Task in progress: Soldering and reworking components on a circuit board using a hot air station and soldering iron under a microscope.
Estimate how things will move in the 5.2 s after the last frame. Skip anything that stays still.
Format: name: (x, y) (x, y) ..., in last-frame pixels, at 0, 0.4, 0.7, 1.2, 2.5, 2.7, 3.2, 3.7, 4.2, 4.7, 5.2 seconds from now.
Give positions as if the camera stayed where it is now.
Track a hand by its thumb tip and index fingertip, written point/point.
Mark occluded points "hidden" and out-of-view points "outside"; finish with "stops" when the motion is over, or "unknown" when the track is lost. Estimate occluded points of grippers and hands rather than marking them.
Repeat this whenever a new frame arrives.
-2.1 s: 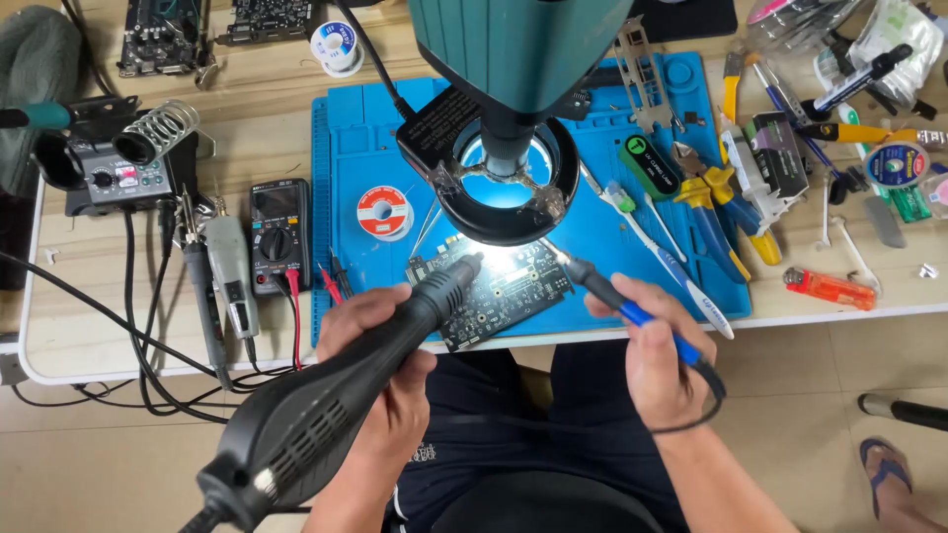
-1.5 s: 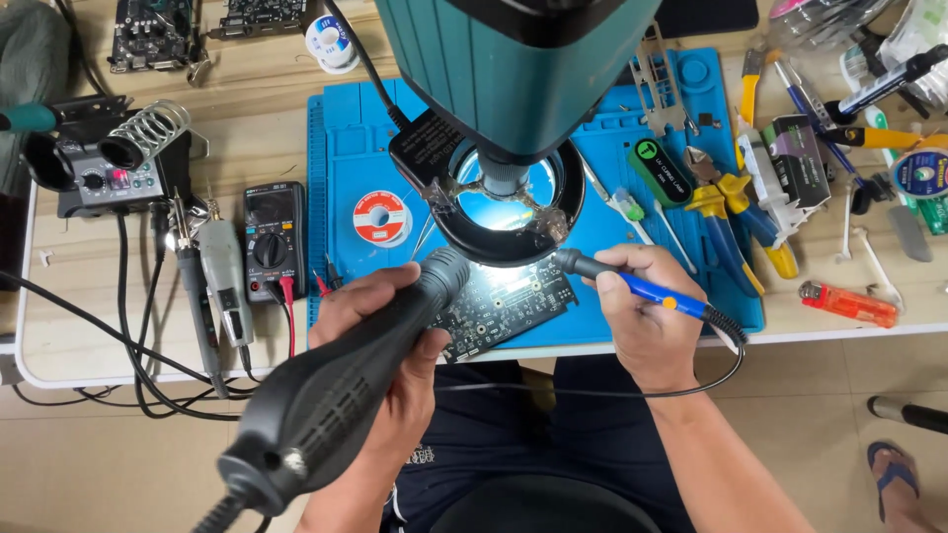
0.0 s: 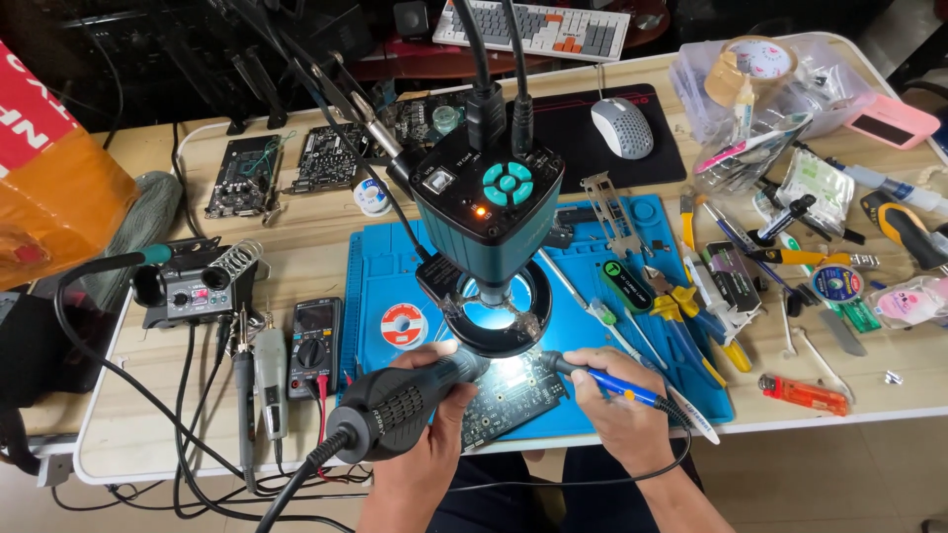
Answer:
black hot air gun: (406, 397) (405, 393) (405, 392) (404, 389) (399, 390) (398, 388) (394, 388) (394, 387) (391, 387) stops

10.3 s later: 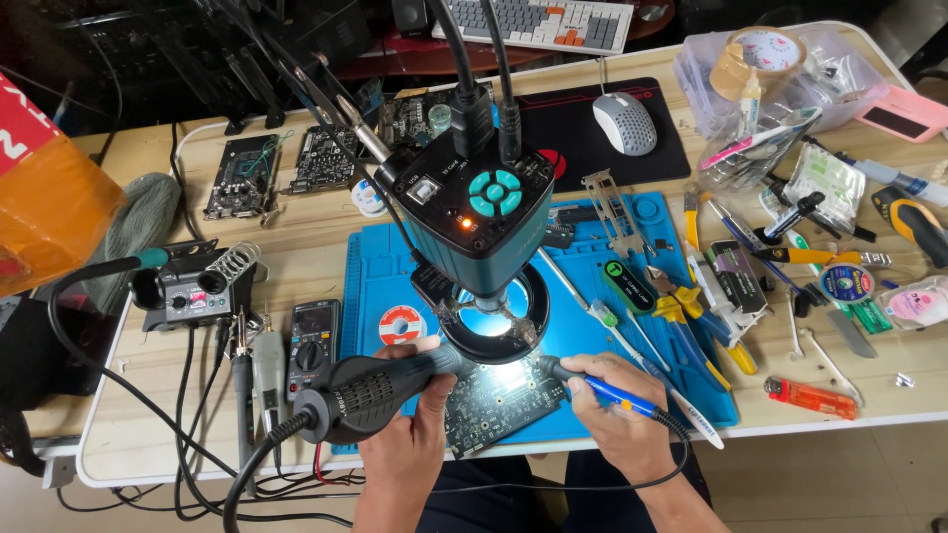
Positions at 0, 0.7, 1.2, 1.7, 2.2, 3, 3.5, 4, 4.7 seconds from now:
black hot air gun: (378, 388) (377, 389) (377, 388) (375, 389) (375, 388) (375, 387) (374, 388) (371, 393) (349, 430)
blue-handled soldering iron: (591, 382) (592, 382) (591, 381) (590, 381) (592, 382) (591, 381) (591, 381) (594, 381) (620, 426)
left hand: (446, 385)/(420, 348) (446, 385)/(415, 350) (444, 387)/(413, 350) (443, 386)/(413, 349) (443, 386)/(410, 348) (443, 385)/(411, 349) (442, 385)/(409, 349) (439, 387)/(410, 352) (415, 411)/(385, 383)
right hand: (572, 377)/(564, 363) (574, 377)/(564, 363) (572, 377)/(563, 362) (571, 376)/(563, 364) (574, 377)/(565, 363) (572, 377)/(563, 364) (576, 376)/(565, 364) (577, 378)/(567, 365) (609, 426)/(605, 405)

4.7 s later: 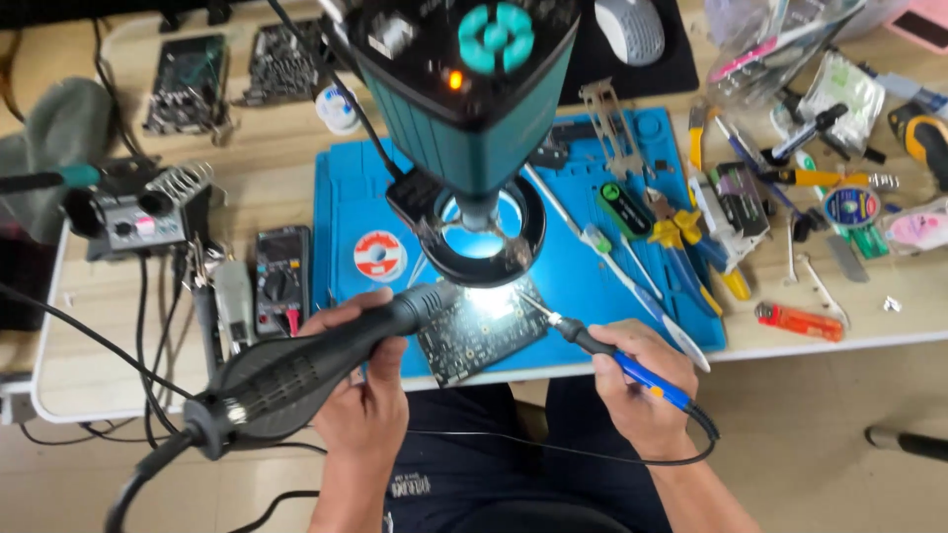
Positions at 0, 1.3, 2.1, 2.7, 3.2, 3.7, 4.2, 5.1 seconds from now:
black hot air gun: (318, 363) (276, 448) (258, 407) outside (25, 250) (59, 244) (98, 252) (98, 252)
blue-handled soldering iron: (610, 354) (675, 412) (646, 406) (639, 391) (616, 414) (588, 430) (562, 408) (524, 391)
left hand: (393, 342)/(358, 311) (338, 428)/(278, 400) (304, 392)/(248, 386) outside outside/(27, 273) (53, 273)/(131, 263) (443, 480)/(461, 455) (525, 419)/(535, 420)
right hand: (600, 353)/(596, 333) (659, 433)/(672, 407) (636, 433)/(644, 406) (628, 425)/(639, 395) (606, 448)/(611, 419) (580, 459)/(579, 432) (557, 443)/(557, 410) (689, 323)/(677, 289)

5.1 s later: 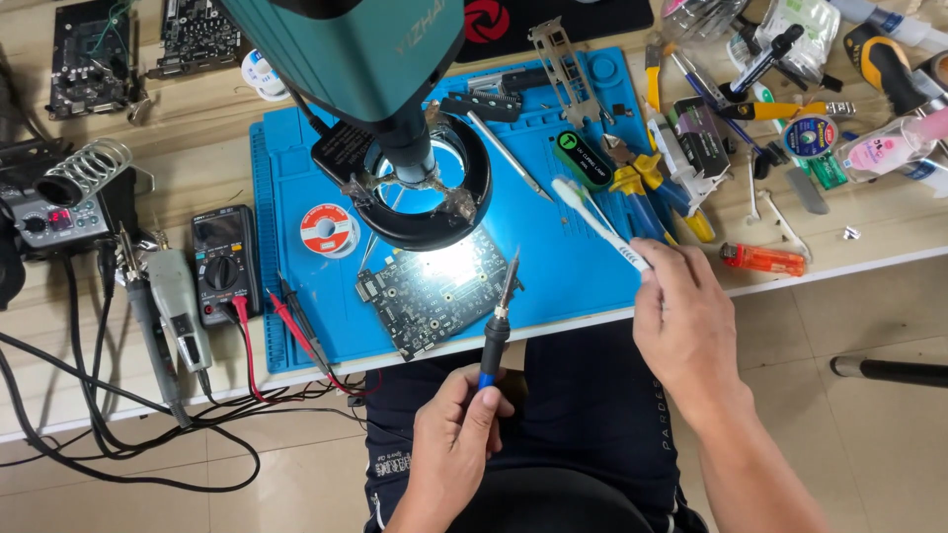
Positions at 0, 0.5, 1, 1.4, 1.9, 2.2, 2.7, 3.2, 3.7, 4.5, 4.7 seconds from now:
blue-handled soldering iron: (490, 360) (501, 366) (504, 368) (502, 374) (465, 399) (425, 406) (400, 395) (407, 384) (389, 374) (371, 353) (373, 353)
white and blue toothbrush: (619, 244) (613, 280) (633, 284) (617, 279) (603, 264) stops
white flux syringe: (677, 160) (677, 160) (677, 160) (677, 160) (677, 160) (677, 160) (670, 150) (686, 142) (490, 291) (481, 286) (481, 288)
left hand: (493, 387)/(504, 388) (510, 388)/(495, 394) (511, 391)/(503, 395) (499, 398)/(513, 403) (465, 420)/(481, 417) (426, 426)/(448, 418) (398, 417)/(423, 406) (407, 408)/(429, 400) (390, 397)/(411, 386) (371, 377)/(392, 370) (373, 377)/(393, 370)
right hand: (652, 274)/(637, 240) (643, 304)/(632, 274) (654, 302)/(648, 274) (639, 307)/(634, 276) (652, 234)/(656, 210) (685, 199)/(676, 152) (688, 204)/(679, 165) (700, 217)/(708, 159) (523, 337)/(505, 289) (505, 322)/(489, 282) (502, 323)/(486, 282)

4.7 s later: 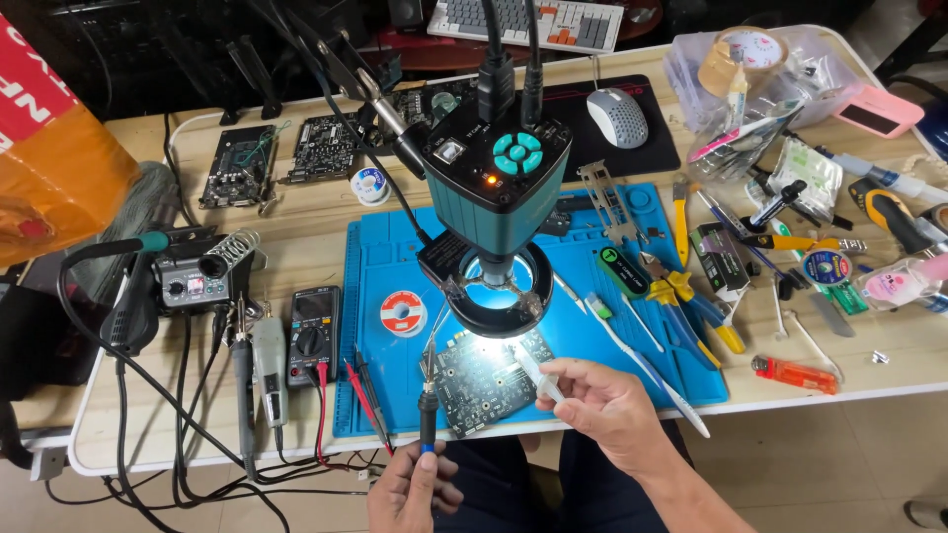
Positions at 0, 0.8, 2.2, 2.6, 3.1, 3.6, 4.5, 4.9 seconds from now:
blue-handled soldering iron: (428, 426) (426, 430) (428, 433) (430, 435) (433, 437) (443, 445) (511, 476) (539, 465)
white flux syringe: (536, 373) (533, 372) (533, 371) (535, 372) (537, 373) (557, 374) (707, 276) (708, 278)
left hand: (427, 450)/(444, 446) (426, 450)/(443, 448) (428, 454)/(443, 450) (430, 455)/(446, 451) (432, 461)/(449, 456) (442, 467)/(459, 465) (510, 498)/(526, 497) (539, 491)/(556, 489)
right hand: (555, 406)/(540, 369) (554, 406)/(539, 368) (554, 405)/(538, 367) (554, 402)/(539, 366) (555, 401)/(540, 366) (586, 414)/(567, 369) (697, 312)/(709, 274) (679, 372)/(683, 352)

